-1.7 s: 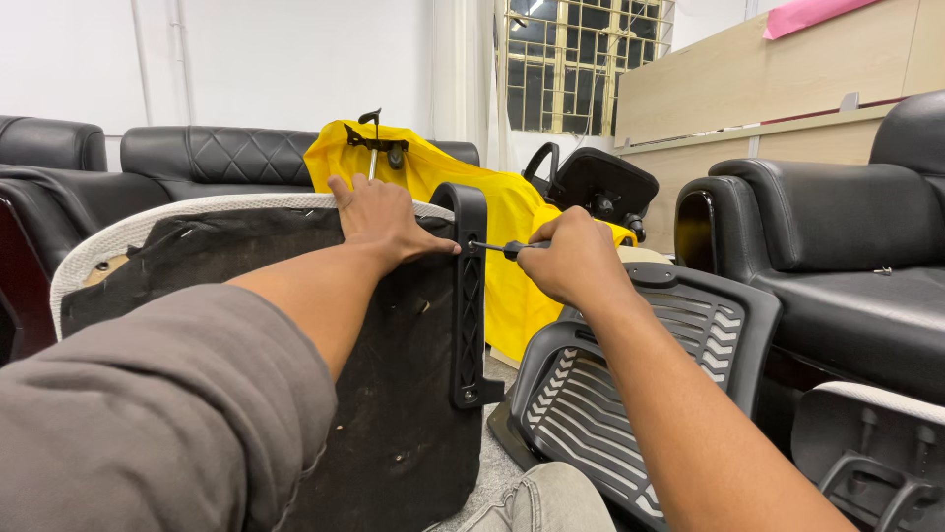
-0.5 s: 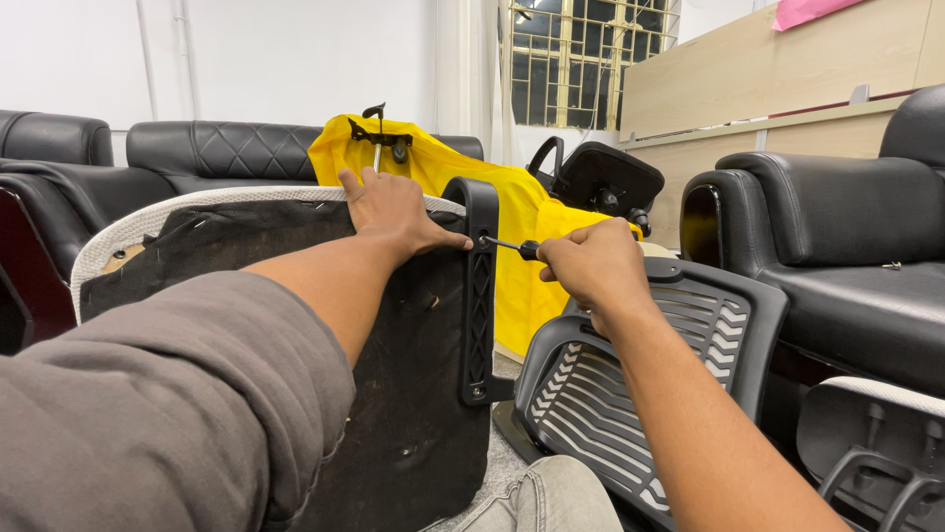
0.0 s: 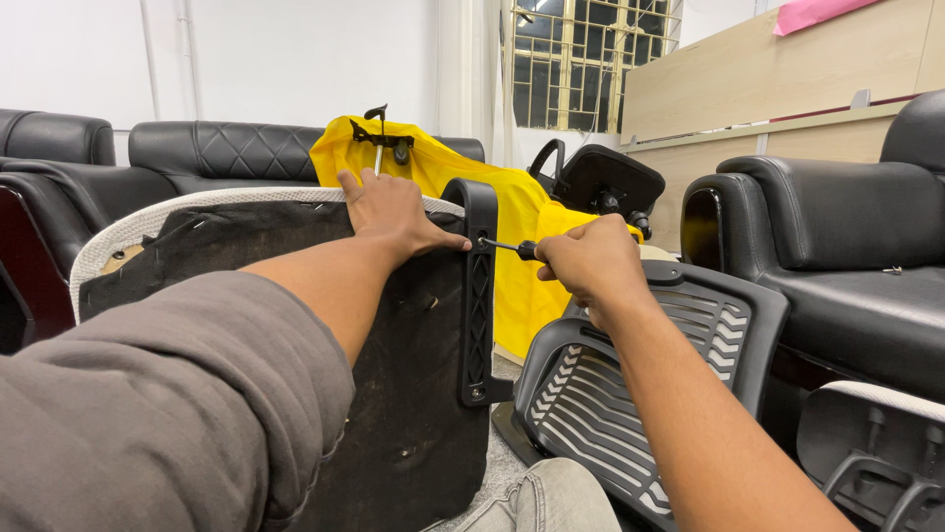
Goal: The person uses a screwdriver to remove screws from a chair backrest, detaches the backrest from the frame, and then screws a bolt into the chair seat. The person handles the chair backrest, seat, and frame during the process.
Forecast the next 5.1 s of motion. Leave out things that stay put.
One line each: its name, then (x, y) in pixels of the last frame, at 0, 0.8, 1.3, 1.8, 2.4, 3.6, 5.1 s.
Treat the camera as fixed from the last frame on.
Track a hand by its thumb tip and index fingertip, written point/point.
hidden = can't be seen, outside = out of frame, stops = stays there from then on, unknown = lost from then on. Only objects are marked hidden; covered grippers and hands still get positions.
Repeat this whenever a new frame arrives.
black-handled screwdriver: (533, 251) (526, 249) (550, 253) (536, 276) (566, 254) (596, 245) (563, 270)
small metal screw: (483, 241) (474, 238) (494, 248) (492, 246) (491, 245) (511, 248) (500, 247)
left hand: (469, 251)/(398, 217) (467, 245)/(393, 218) (494, 225)/(417, 196) (485, 228)/(416, 207) (483, 226)/(409, 197) (502, 230)/(423, 194) (492, 226)/(420, 204)
right hand: (546, 251)/(544, 267) (537, 258)/(545, 233) (526, 237)/(556, 229) (544, 294)/(544, 253) (555, 251)/(589, 227) (584, 244)/(652, 232) (564, 272)/(581, 249)

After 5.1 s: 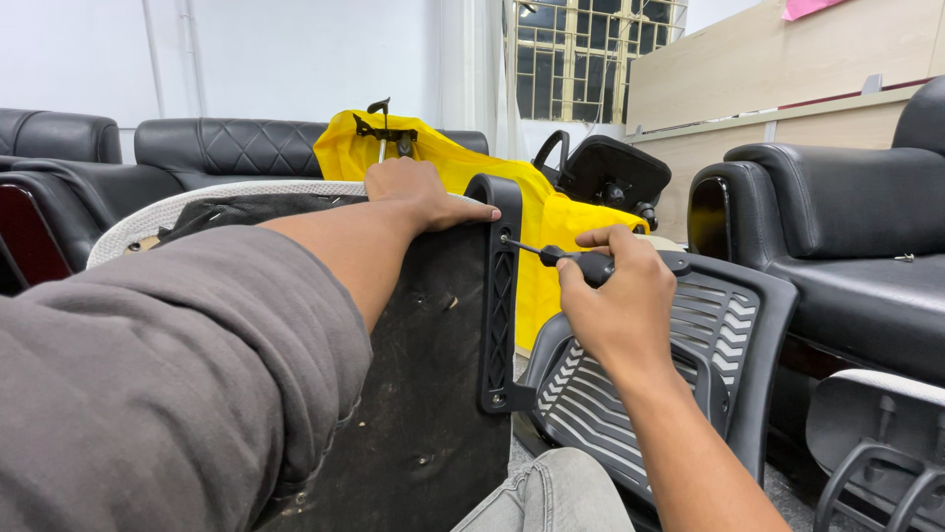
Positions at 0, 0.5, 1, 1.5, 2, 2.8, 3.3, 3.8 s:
right hand: (570, 262)/(586, 239) (570, 256)/(587, 230) (564, 268)/(583, 245) (561, 267)/(568, 239) (574, 278)/(579, 243) (553, 256)/(572, 229) (558, 252)/(562, 239) (554, 261)/(567, 241)

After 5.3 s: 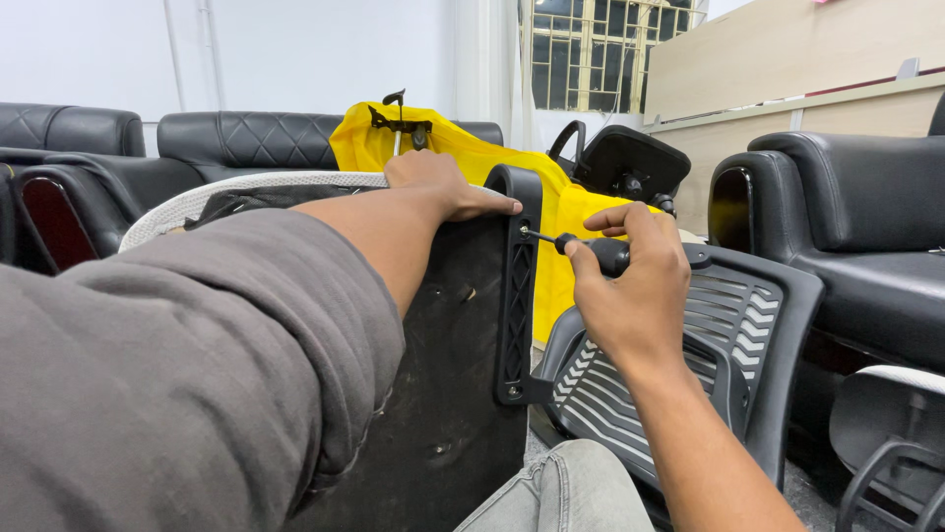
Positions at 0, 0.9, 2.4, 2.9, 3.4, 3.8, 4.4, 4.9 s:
right hand: (577, 247)/(597, 227) (583, 240)/(595, 212) (586, 265)/(599, 238) (589, 260)/(600, 234) (597, 252)/(609, 228) (596, 265)/(597, 237) (570, 257)/(568, 243) (603, 259)/(610, 229)

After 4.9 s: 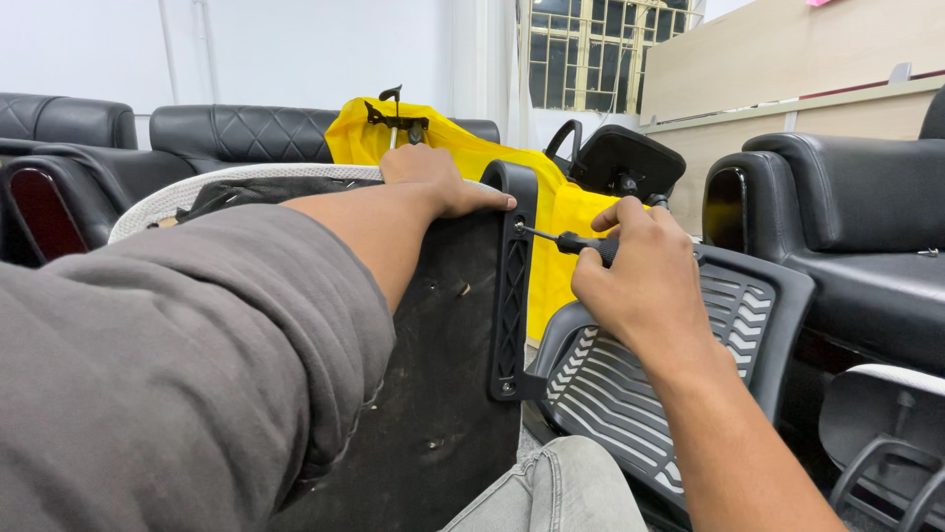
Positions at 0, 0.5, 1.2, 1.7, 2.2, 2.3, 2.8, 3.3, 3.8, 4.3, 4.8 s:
black-handled screwdriver: (579, 245) (582, 249) (588, 237) (594, 245) (587, 240) (586, 239) (575, 287) (578, 325) (548, 229) hidden hidden
right hand: (599, 256)/(605, 226) (592, 256)/(598, 232) (602, 241)/(612, 223) (606, 250)/(629, 239) (586, 256)/(611, 221) (594, 247)/(615, 224) (584, 268)/(601, 243) (550, 248)/(560, 246) (520, 231)/(534, 230) stops

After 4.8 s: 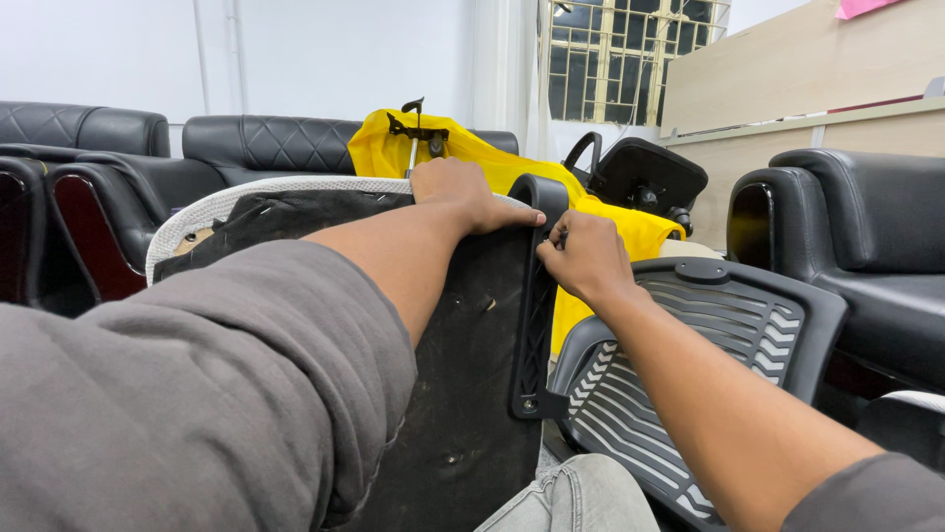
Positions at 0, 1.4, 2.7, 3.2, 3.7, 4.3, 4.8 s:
black-handled screwdriver: hidden (647, 256) (623, 252) (622, 262) stops
left hand: (541, 225)/(467, 198) (545, 262)/(486, 210) (545, 259)/(483, 208) (546, 259)/(484, 209) (545, 261)/(480, 212) stops
right hand: (547, 247)/(557, 243) (667, 248)/(688, 243) (626, 258)/(645, 237) (624, 266)/(647, 254) (629, 281)/(648, 253) (651, 286)/(645, 238) (633, 271)/(656, 236)

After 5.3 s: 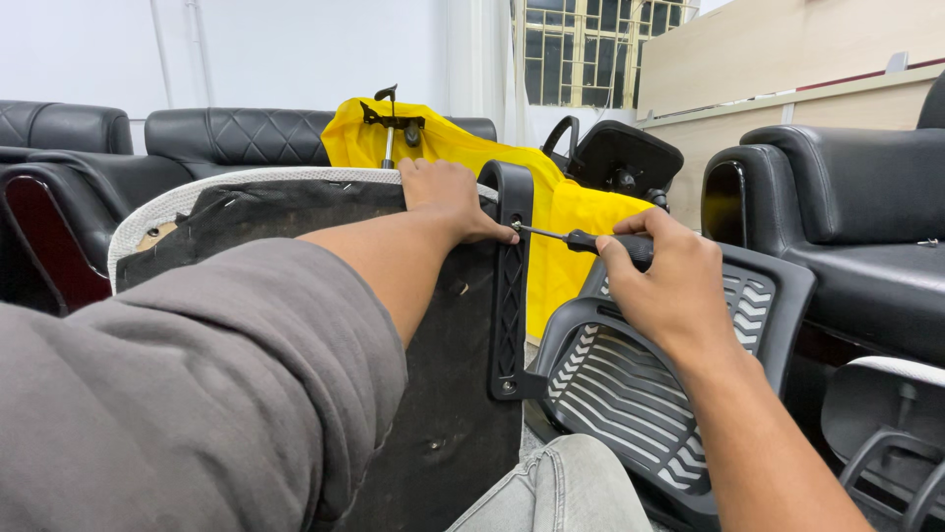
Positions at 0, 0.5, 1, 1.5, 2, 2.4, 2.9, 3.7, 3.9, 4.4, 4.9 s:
black-handled screwdriver: (592, 244) (590, 238) (589, 240) (592, 239) (587, 238) (589, 235) (591, 235) (588, 249) (615, 284) (633, 262) (542, 219)
right hand: (609, 247)/(621, 235) (604, 259)/(611, 222) (614, 259)/(599, 221) (609, 263)/(598, 224) (600, 259)/(597, 225) (618, 253)/(605, 217) (613, 252)/(615, 209) (615, 279)/(598, 247) (628, 305)/(624, 270) (607, 242)/(620, 244) (523, 227)/(541, 227)

